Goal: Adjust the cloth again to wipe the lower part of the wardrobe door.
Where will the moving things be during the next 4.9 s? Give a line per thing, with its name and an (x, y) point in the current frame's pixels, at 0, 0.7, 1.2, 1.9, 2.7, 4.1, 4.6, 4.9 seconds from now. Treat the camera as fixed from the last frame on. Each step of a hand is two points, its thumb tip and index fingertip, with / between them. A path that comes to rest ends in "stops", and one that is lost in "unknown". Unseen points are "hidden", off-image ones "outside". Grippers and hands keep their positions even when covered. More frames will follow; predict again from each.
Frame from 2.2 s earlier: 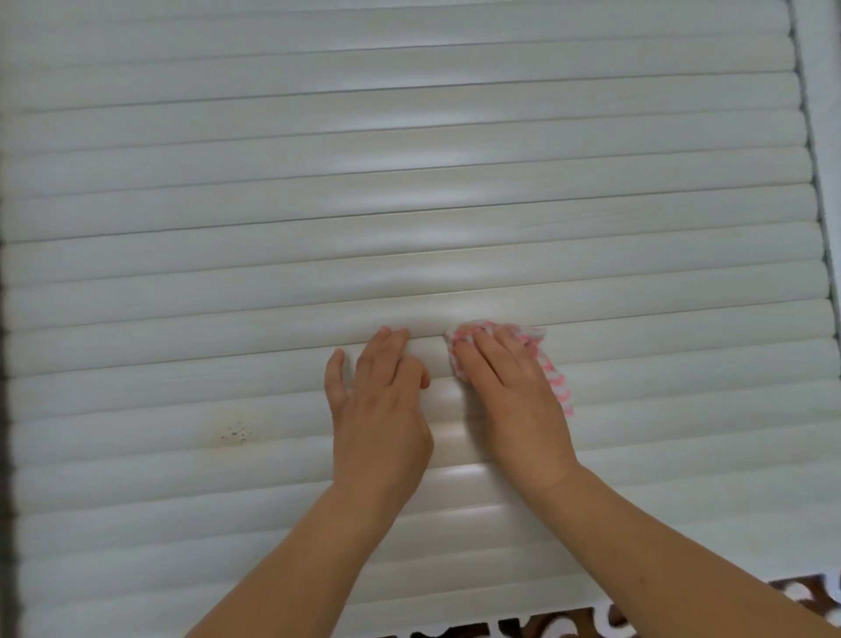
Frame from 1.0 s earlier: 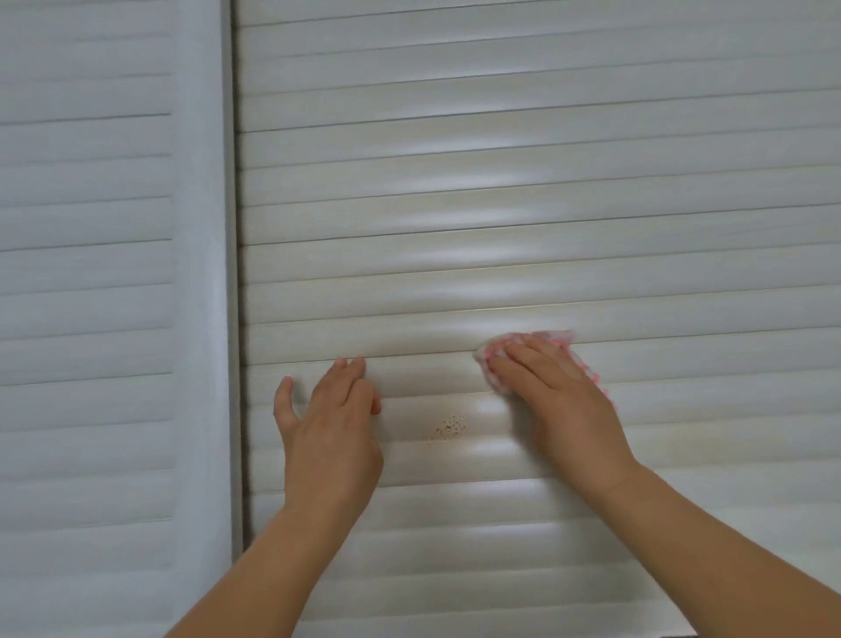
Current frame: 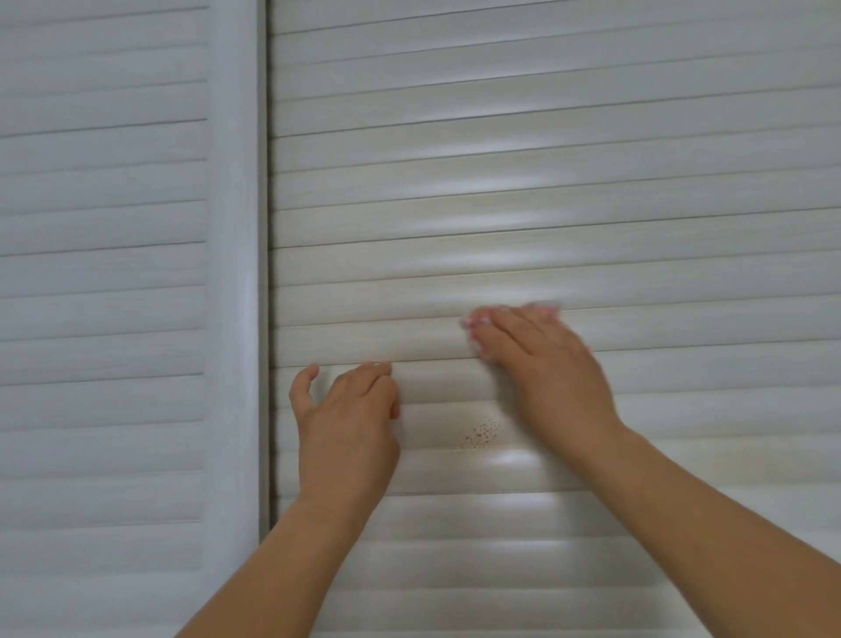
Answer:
pink and white striped cloth: (510, 320) (447, 287) (429, 347) (591, 373) (416, 409) (486, 378) (424, 378) (347, 381)
left hand: (363, 410)/(393, 420) (361, 409)/(386, 423) (352, 452)/(377, 453) (363, 446)/(389, 456) (326, 456)/(353, 457) (308, 473)/(333, 466) stops
right hand: (494, 345)/(477, 325) (406, 320)/(391, 292) (413, 396)/(381, 373) (599, 412)/(578, 370) (398, 460)/(377, 421) (503, 384)/(487, 368) (448, 388)/(432, 373) (370, 387)/(345, 362)

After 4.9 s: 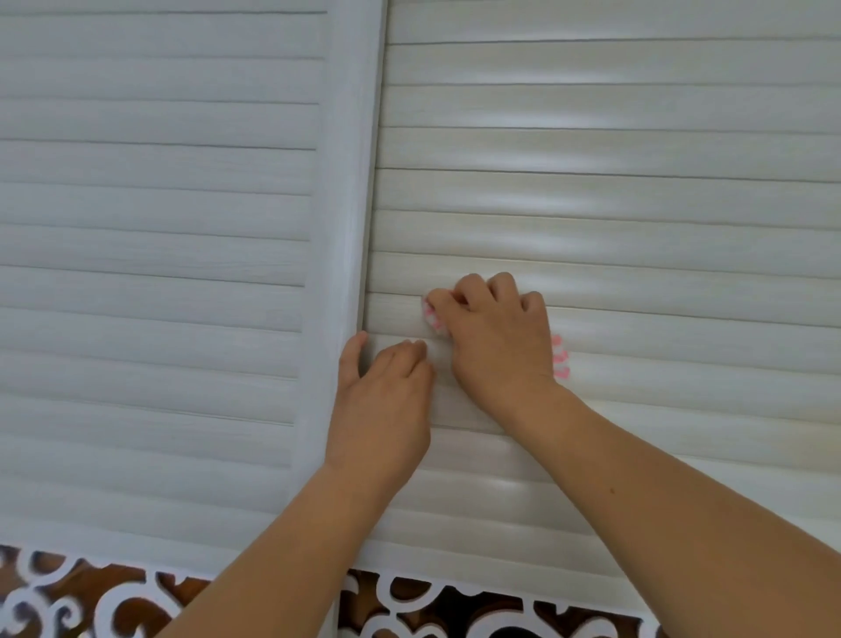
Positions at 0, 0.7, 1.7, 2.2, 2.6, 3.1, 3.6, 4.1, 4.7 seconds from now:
pink and white striped cloth: (436, 314) (662, 323) (579, 344) (515, 412) (677, 427) (498, 412) (746, 442) (589, 448) (765, 477)
left hand: (401, 394)/(420, 399) (388, 418)/(417, 408) (394, 414)/(420, 418) (394, 429)/(409, 441) (431, 460)/(454, 464) (454, 463)/(473, 467) (448, 480)/(472, 492) (449, 476)/(468, 488) (461, 475)/(484, 477)
right hand: (461, 323)/(435, 295) (651, 305)/(617, 299) (601, 376)/(575, 339) (545, 425)/(525, 396) (710, 460)/(683, 423) (519, 444)/(502, 397) (757, 465)/(748, 419) (564, 491)/(533, 455) (780, 532)/(734, 481)

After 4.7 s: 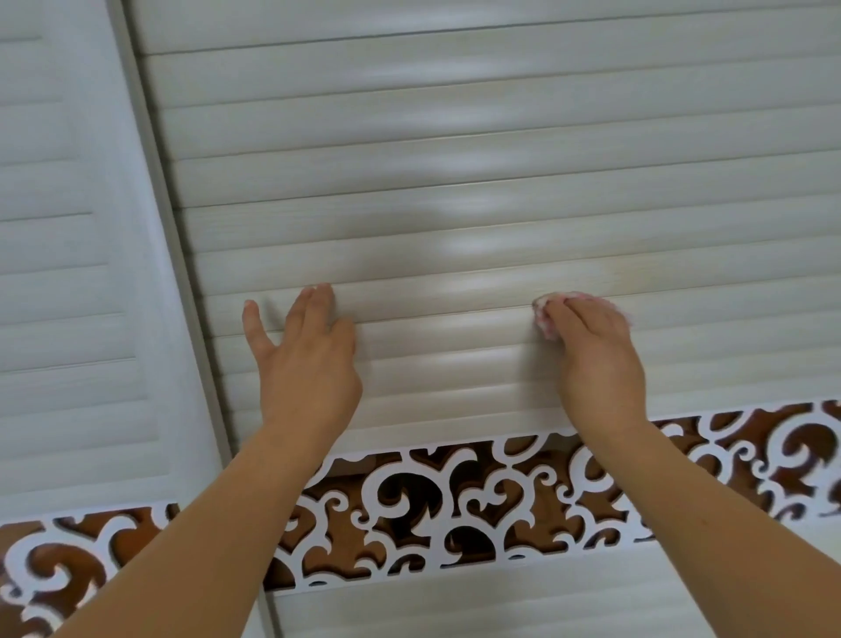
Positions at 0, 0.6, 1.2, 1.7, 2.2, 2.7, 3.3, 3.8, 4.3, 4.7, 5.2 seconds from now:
pink and white striped cloth: (565, 309) (674, 296) (587, 310) (713, 291) (584, 275) (584, 274) (715, 258) (494, 280) (702, 218) (533, 268) (667, 234)
left hand: (317, 366)/(340, 363) (506, 351)/(524, 339) (521, 343)/(532, 351) (518, 338)/(521, 357) (509, 333)/(515, 352) (507, 330)/(519, 343) (493, 331)/(517, 339) (481, 311)/(495, 319) (447, 312)/(475, 314) (451, 304)/(468, 308) (597, 297)/(615, 301)
right hand: (572, 348)/(548, 318) (689, 338)/(652, 302) (582, 341)/(553, 308) (714, 305)/(703, 289) (604, 324)/(587, 270) (603, 293)/(578, 263) (739, 267)/(714, 251) (513, 326)/(490, 275) (718, 233)/(709, 198) (496, 314)/(471, 272) (644, 280)/(629, 238)

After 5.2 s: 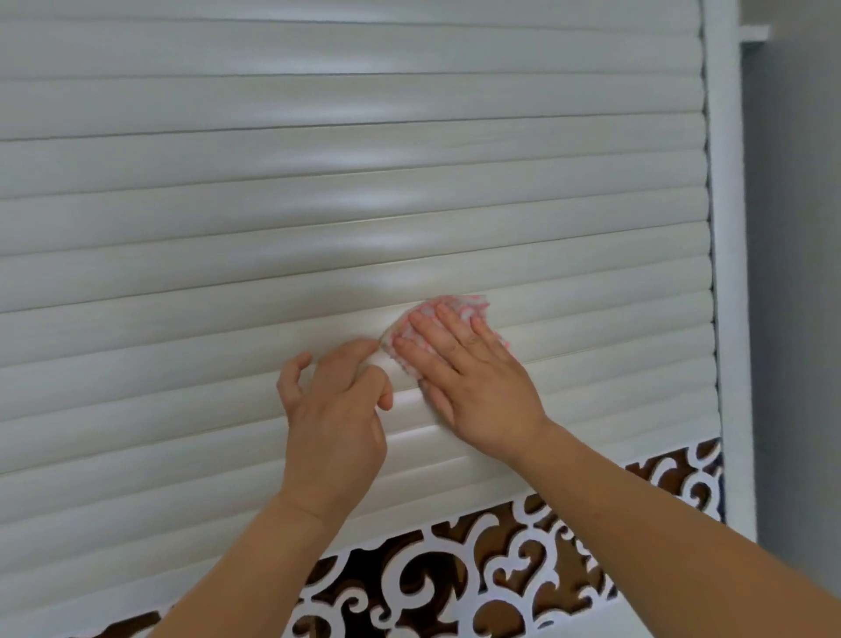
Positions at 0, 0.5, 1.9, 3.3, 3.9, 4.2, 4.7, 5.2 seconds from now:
pink and white striped cloth: (440, 322) (525, 298) (672, 223) (691, 350) (687, 372) (615, 384) (460, 432) (563, 399)
left hand: (352, 403)/(379, 403) (437, 396)/(462, 394) (490, 385)/(497, 381) (473, 430)/(478, 430) (462, 427)/(471, 428) (465, 437)/(475, 434) (413, 454)/(417, 463) (279, 534)/(299, 549)
right hand: (427, 369)/(404, 329) (504, 345)/(478, 297) (657, 267)/(652, 208) (692, 390)/(695, 327) (713, 411)/(692, 360) (628, 442)/(618, 375) (445, 489)/(423, 433) (574, 460)/(541, 398)

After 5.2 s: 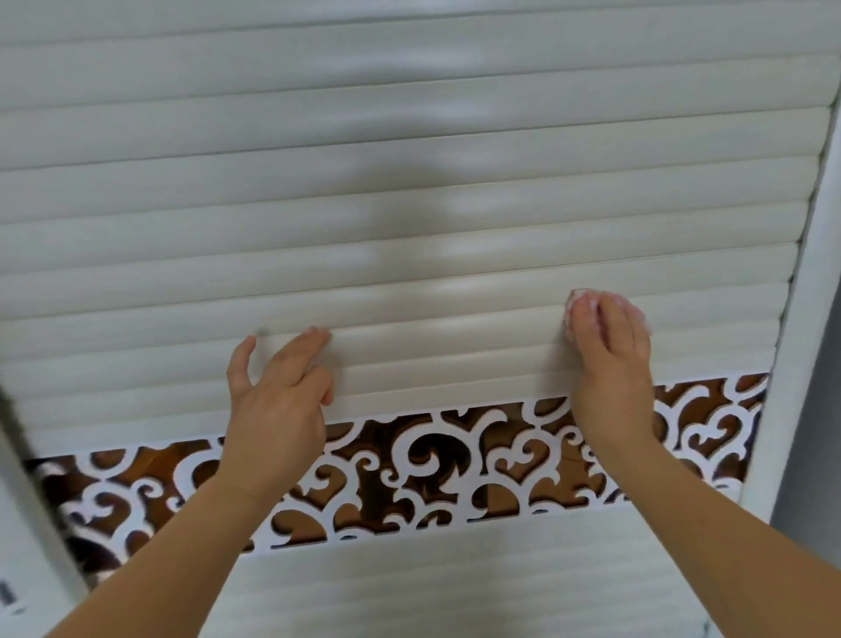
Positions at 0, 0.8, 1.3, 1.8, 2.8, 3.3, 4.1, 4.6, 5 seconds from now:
pink and white striped cloth: (598, 309) (548, 240) (504, 195) (350, 272) (239, 330) (149, 379) (220, 428) (447, 393) (449, 390)
left hand: (304, 391)/(321, 407) (242, 427)/(261, 423) (248, 415)/(268, 409) (223, 445)/(237, 436) (116, 526)/(112, 528) (68, 571)/(59, 569) (132, 585)/(141, 581) (269, 528)/(282, 530) (373, 475)/(393, 474)
right hand: (598, 371)/(573, 306) (501, 249)/(535, 243) (525, 245)/(511, 174) (368, 303)/(321, 274) (249, 344)/(236, 312) (166, 397)/(153, 372) (243, 451)/(226, 431) (433, 397)/(462, 406) (492, 439)/(461, 395)

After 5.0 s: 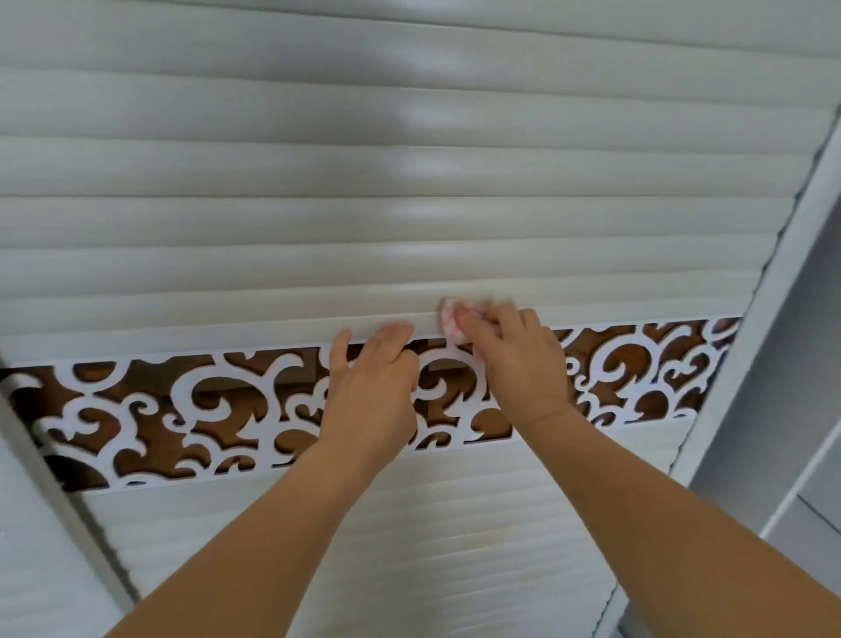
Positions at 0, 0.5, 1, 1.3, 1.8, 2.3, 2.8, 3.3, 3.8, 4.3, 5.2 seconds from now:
pink and white striped cloth: (459, 320) (703, 304) (572, 368) (531, 447) (415, 542) (382, 472) (247, 498) (170, 529) (372, 508) (272, 530) (323, 532)
left hand: (389, 394)/(414, 392) (439, 390)/(451, 383) (441, 397)/(452, 395) (390, 468)/(410, 459) (301, 592)/(316, 575) (276, 584)/(294, 573) (197, 623)/(222, 605) outside/(176, 633) (186, 601)/(204, 598) (165, 623)/(187, 611) (195, 624)/(218, 619)
right hand: (496, 367)/(471, 324) (710, 332)/(708, 305) (575, 352)/(554, 339) (537, 418)/(522, 415) (433, 511)/(413, 521) (370, 493)/(373, 463) (240, 541)/(233, 495) (168, 561)/(135, 536) (360, 545)/(362, 507) (241, 574)/(259, 526) (315, 581)/(318, 538)

